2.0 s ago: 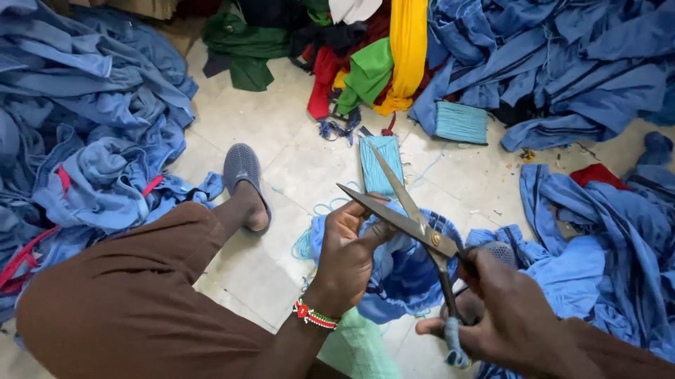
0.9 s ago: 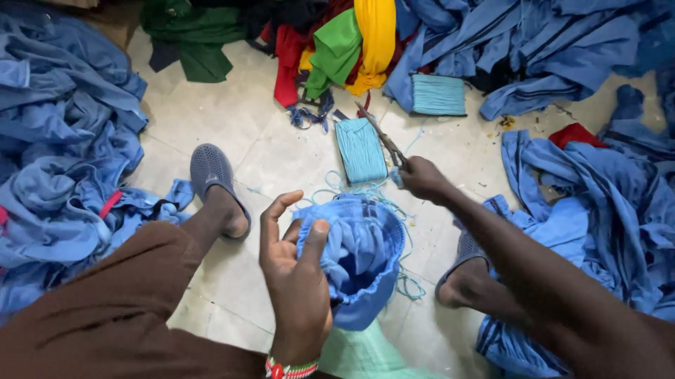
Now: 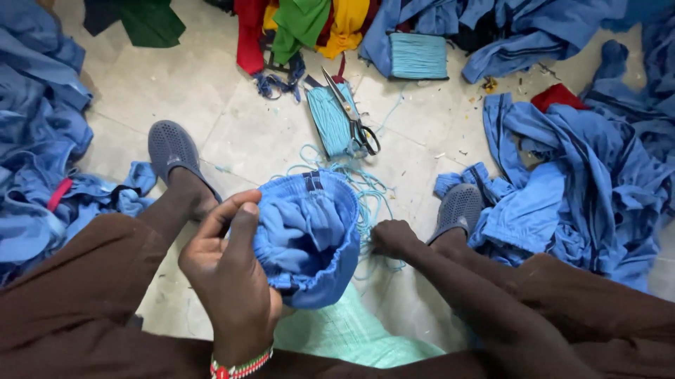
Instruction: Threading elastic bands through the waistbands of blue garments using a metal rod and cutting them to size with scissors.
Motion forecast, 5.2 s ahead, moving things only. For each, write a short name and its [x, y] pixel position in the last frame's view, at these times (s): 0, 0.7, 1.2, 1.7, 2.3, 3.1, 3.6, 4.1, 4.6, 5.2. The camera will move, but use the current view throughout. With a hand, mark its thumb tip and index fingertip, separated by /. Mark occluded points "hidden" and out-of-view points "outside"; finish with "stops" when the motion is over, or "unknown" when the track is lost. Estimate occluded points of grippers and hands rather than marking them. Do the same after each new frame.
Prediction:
blue garment with navy stripes: [306, 240] [365, 279] [439, 359] [409, 287] [396, 274] [422, 304] [417, 276] [414, 256] [424, 273] [411, 257]
thin metal threading rod: hidden hidden hidden hidden [428, 196] [495, 229] hidden hidden hidden hidden
loose light blue elastic cord: [364, 200] [377, 300] hidden hidden [322, 369] stops
left hand: [254, 209]/[257, 196] [345, 210]/[346, 202] [438, 344]/[455, 337] [383, 312]/[431, 265] [366, 278]/[437, 190] [411, 305]/[459, 230] [409, 246]/[423, 194] [358, 228]/[397, 212] [436, 237]/[422, 251] [390, 219]/[403, 210]
right hand: [376, 253]/[381, 242] [396, 235]/[396, 232] [394, 218]/[390, 217] [457, 168]/[454, 171] [465, 204]/[496, 209] [456, 241]/[484, 244] [457, 220]/[441, 215] [465, 189]/[460, 187] [518, 193]/[420, 204] [457, 209]/[457, 206]

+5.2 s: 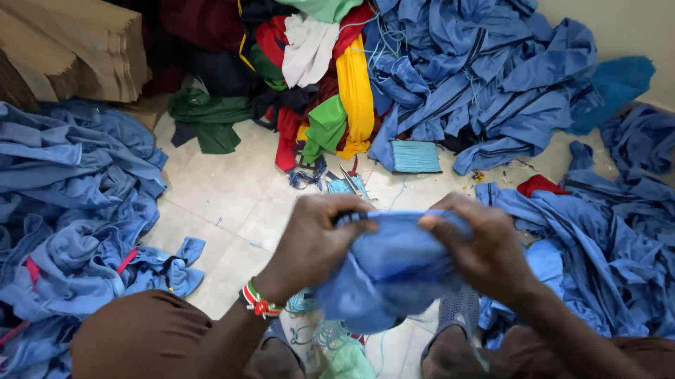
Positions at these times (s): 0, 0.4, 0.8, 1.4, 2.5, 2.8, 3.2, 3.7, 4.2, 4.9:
blue garment with navy stripes: [392, 263] [407, 277] [412, 262] [415, 262] [412, 285] [414, 262] [414, 254] [405, 268] [397, 257] [402, 264]
loose light blue elastic cord: [322, 326] [322, 326] [337, 326] [334, 328] [310, 282] [310, 276] [319, 282] [327, 324] [313, 327] [322, 327]
left hand: [372, 228]/[381, 222] [392, 242]/[404, 226] [388, 238]/[396, 239] [394, 232]/[398, 234] [421, 248]/[399, 281] [402, 232]/[383, 267] [427, 275]/[402, 317] [380, 238]/[384, 228] [346, 246]/[375, 223] [361, 256]/[391, 233]
right hand: [423, 224]/[427, 227] [420, 228]/[414, 232] [439, 216]/[442, 222] [444, 215]/[446, 217] [467, 211]/[409, 251] [494, 209]/[478, 229] [458, 216]/[485, 217] [430, 224]/[439, 212] [431, 216]/[438, 217] [429, 220]/[440, 224]

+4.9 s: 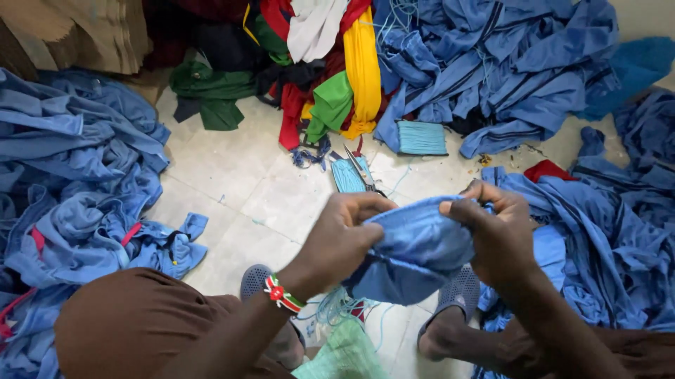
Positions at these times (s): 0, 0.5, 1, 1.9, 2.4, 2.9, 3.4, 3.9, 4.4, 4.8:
blue garment with navy stripes: [413, 247] [407, 270] [418, 234] [402, 267] [423, 246] [416, 252] [419, 275] [426, 232] [427, 277] [419, 259]
loose light blue elastic cord: [335, 305] [311, 267] [311, 257] [312, 257] [353, 305] [339, 308] [315, 272] [318, 256] [343, 238] [344, 312]
left hand: [372, 238]/[403, 216] [419, 232]/[393, 259] [402, 211]/[387, 245] [415, 228]/[413, 230] [396, 239]/[408, 225] [371, 245]/[406, 216] [433, 246]/[414, 269] [410, 221]/[403, 250] [417, 245]/[418, 268] [394, 221]/[400, 214]
right hand: [442, 205]/[453, 209] [451, 208]/[413, 233] [480, 209]/[483, 212] [415, 223]/[414, 188] [438, 208]/[455, 217] [438, 218]/[443, 216] [448, 212]/[419, 235] [482, 207]/[488, 206] [451, 293]/[432, 203] [435, 219]/[445, 236]

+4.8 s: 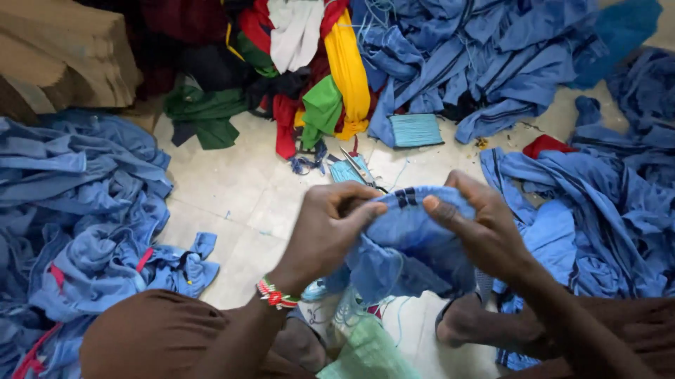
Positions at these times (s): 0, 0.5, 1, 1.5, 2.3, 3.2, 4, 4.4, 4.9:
blue garment with navy stripes: [409, 242] [400, 228] [405, 250] [394, 268] [358, 263] [362, 280] [325, 263] [324, 242] [374, 245]
loose light blue elastic cord: [343, 303] [353, 301] [336, 306] [308, 264] [304, 279] [331, 233] [376, 268] [374, 285] [344, 300]
left hand: [379, 209]/[385, 201] [353, 224]/[383, 195] [371, 240]/[381, 209] [392, 215]/[396, 203] [371, 219]/[381, 244] [398, 265]/[387, 271] [318, 217]/[316, 247] [371, 259]/[377, 239] [344, 214]/[343, 213]
right hand: [420, 201]/[433, 217] [452, 189]/[460, 199] [427, 209]/[426, 202] [417, 209]/[413, 223] [382, 204]/[370, 195] [421, 183]/[401, 205] [558, 153]/[545, 161] [369, 217]/[386, 214] [411, 207]/[432, 195]

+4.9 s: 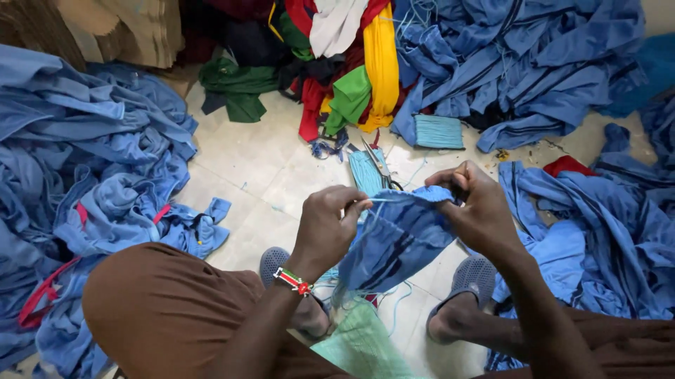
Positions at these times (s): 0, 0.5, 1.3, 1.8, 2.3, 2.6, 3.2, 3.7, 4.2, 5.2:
large metal scissors: [381, 166] [381, 166] [381, 166] [381, 166] [356, 147] [343, 154] [237, 232] [268, 177] [334, 148] [370, 166]
blue garment with navy stripes: [395, 237] [373, 218] [373, 260] [373, 254] [365, 255] [359, 248] [338, 244] [333, 250] [345, 242] hidden
loose light blue elastic cord: [359, 286] [376, 274] [348, 241] [351, 212] [339, 220] [330, 220] [317, 224] [287, 241] [321, 247] [321, 247]
left hand: [370, 203]/[369, 202] [337, 164]/[339, 170] [295, 196]/[300, 203] [359, 217]/[357, 233] [350, 237]/[351, 244] [317, 226]/[324, 238] [285, 245]/[292, 265] [298, 246]/[306, 264] [346, 253]/[342, 269] [391, 235]/[394, 243]
right hand: [436, 206]/[461, 196] [422, 211]/[427, 207] [430, 318]/[431, 311] [398, 200]/[406, 191] [384, 197]/[393, 187] [395, 205]/[414, 192] [346, 267]/[351, 280] [320, 229]/[338, 212] [374, 178]/[376, 175] [490, 139]/[471, 107]

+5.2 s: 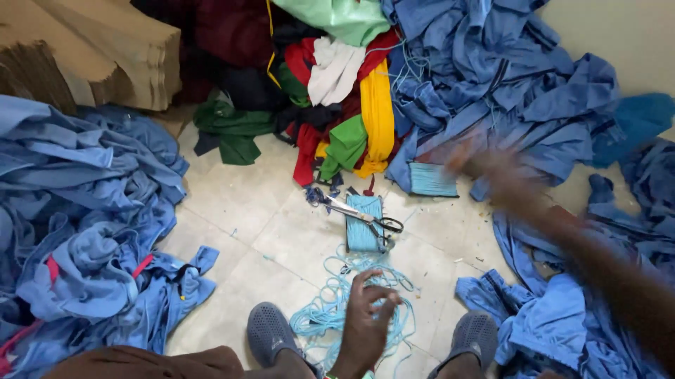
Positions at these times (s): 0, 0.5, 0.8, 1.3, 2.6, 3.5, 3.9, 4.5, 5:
thin metal threading rod: hidden [396, 302] [407, 299] [417, 300] [432, 323] [430, 321] [429, 321] [404, 312] [409, 326]
loose light blue elastic cord: [337, 305] [341, 291] [349, 299] [385, 332] [358, 291] [359, 291] [356, 290] [351, 289] [355, 302]
left hand: [397, 298]/[400, 306] [392, 287]/[405, 291] [404, 303]/[412, 286] [425, 302]/[419, 278] [434, 330]/[440, 339] [428, 334]/[438, 338] [430, 331]/[440, 332] [418, 322]/[420, 291] [427, 331]/[432, 327]
right hand: [490, 192]/[471, 161] [405, 312]/[390, 307] [460, 286]/[441, 296] [474, 299]/[464, 290] [443, 318]/[436, 311] [439, 314]/[434, 316] [439, 314]/[431, 297] [424, 324]/[424, 314] [458, 315]/[453, 287]

